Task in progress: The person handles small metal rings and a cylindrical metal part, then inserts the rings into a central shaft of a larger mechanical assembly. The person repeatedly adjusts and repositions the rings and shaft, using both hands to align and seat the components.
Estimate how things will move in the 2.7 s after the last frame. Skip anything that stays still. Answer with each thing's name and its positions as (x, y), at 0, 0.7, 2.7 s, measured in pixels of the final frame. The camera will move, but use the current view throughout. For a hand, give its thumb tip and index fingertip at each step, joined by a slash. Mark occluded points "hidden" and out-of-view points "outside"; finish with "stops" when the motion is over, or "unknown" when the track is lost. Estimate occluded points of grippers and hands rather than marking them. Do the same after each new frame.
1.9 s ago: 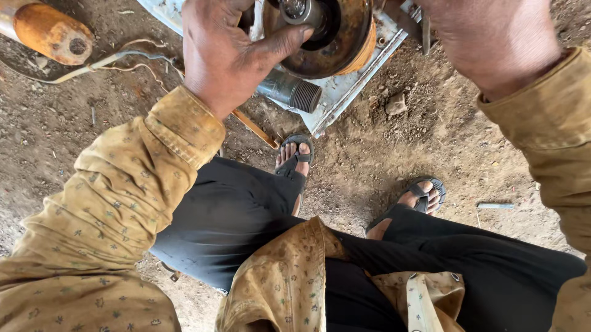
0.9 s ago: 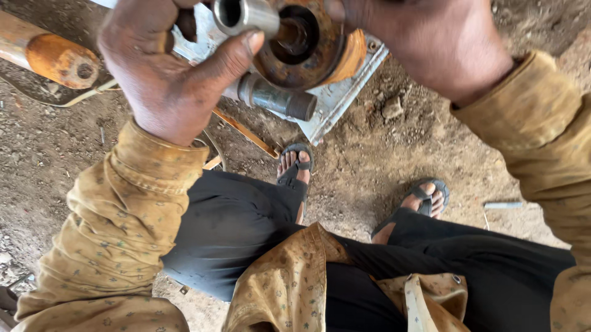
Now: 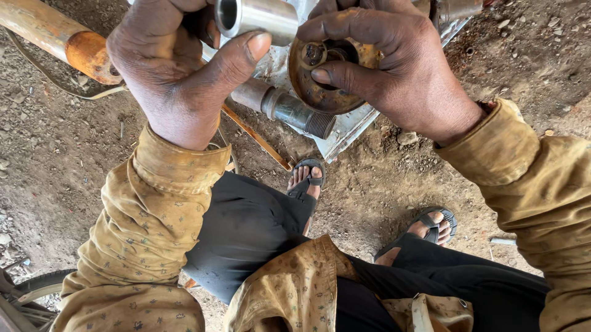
shiny steel cylindrical sleeve: (257, 18) (290, 36) (296, 65)
small rusty metal ring: (313, 53) (331, 66) hidden
left hand: (263, 43)/(228, 15) (290, 69)/(253, 31) (292, 88)/(275, 59)
right hand: (325, 77)/(315, 39) (338, 84)/(336, 51) unknown

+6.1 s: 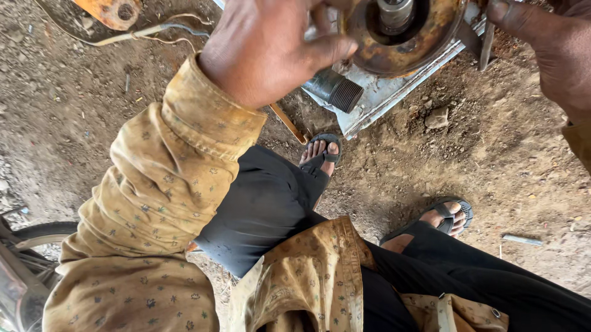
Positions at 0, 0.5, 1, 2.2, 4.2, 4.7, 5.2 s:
small thin metal ring: hidden hidden hidden (362, 69) outside hidden hidden
left hand: (341, 48)/(328, 14) (341, 100)/(378, 17) (338, 98)/(378, 22) (322, 7)/outside outside outside (353, 4)/outside
right hand: (482, 3)/outside (468, 31)/outside (484, 31)/outside (442, 52)/(467, 3) unknown

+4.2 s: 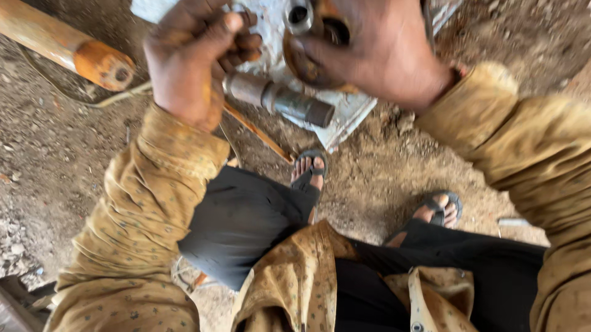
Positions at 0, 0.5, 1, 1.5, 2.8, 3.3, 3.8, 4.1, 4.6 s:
left hand: (232, 19)/(229, 1) (248, 33)/(252, 37) (276, 37)/(268, 24) (314, 39)/(299, 20) (298, 44)/(296, 27) (298, 43)/(294, 26) outside/(245, 2) (294, 28)/(264, 25) (309, 49)/(314, 10)

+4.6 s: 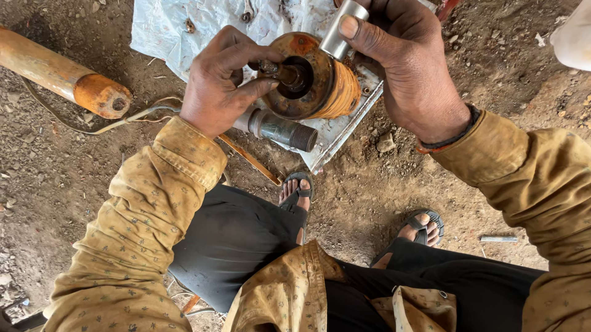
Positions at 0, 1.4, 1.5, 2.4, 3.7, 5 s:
shiny steel cylindrical sleeve: (343, 30) (338, 29) (339, 29) (331, 33) (332, 30) (326, 32)
small thin metal ring: hidden hidden hidden hidden (211, 84) (194, 45)
left hand: (278, 87)/(278, 58) (292, 84)/(254, 64) (291, 83)/(254, 61) (272, 80)/(263, 56) (182, 43)/(211, 54) (199, 49)/(201, 17)
right hand: (358, 34)/(357, 18) (353, 29)/(350, 8) (354, 27)/(351, 7) (349, 25)/(347, 24) (353, 20)/(352, 20) (343, 23)/(341, 14)

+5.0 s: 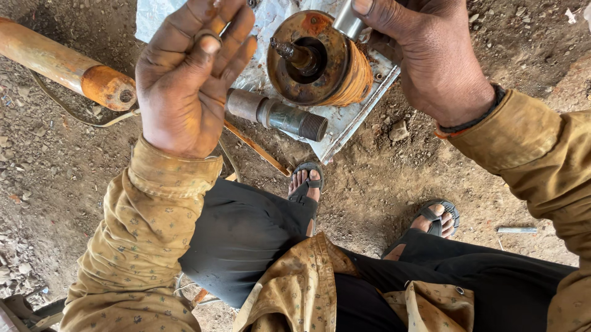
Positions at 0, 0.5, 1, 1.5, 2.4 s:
small thin metal ring: (207, 39) (266, 39) hidden hidden hidden
left hand: (212, 43)/(214, 7) (260, 30)/(272, 5) (254, 25)/outside (292, 74)/(284, 38) (295, 60)/(273, 45)

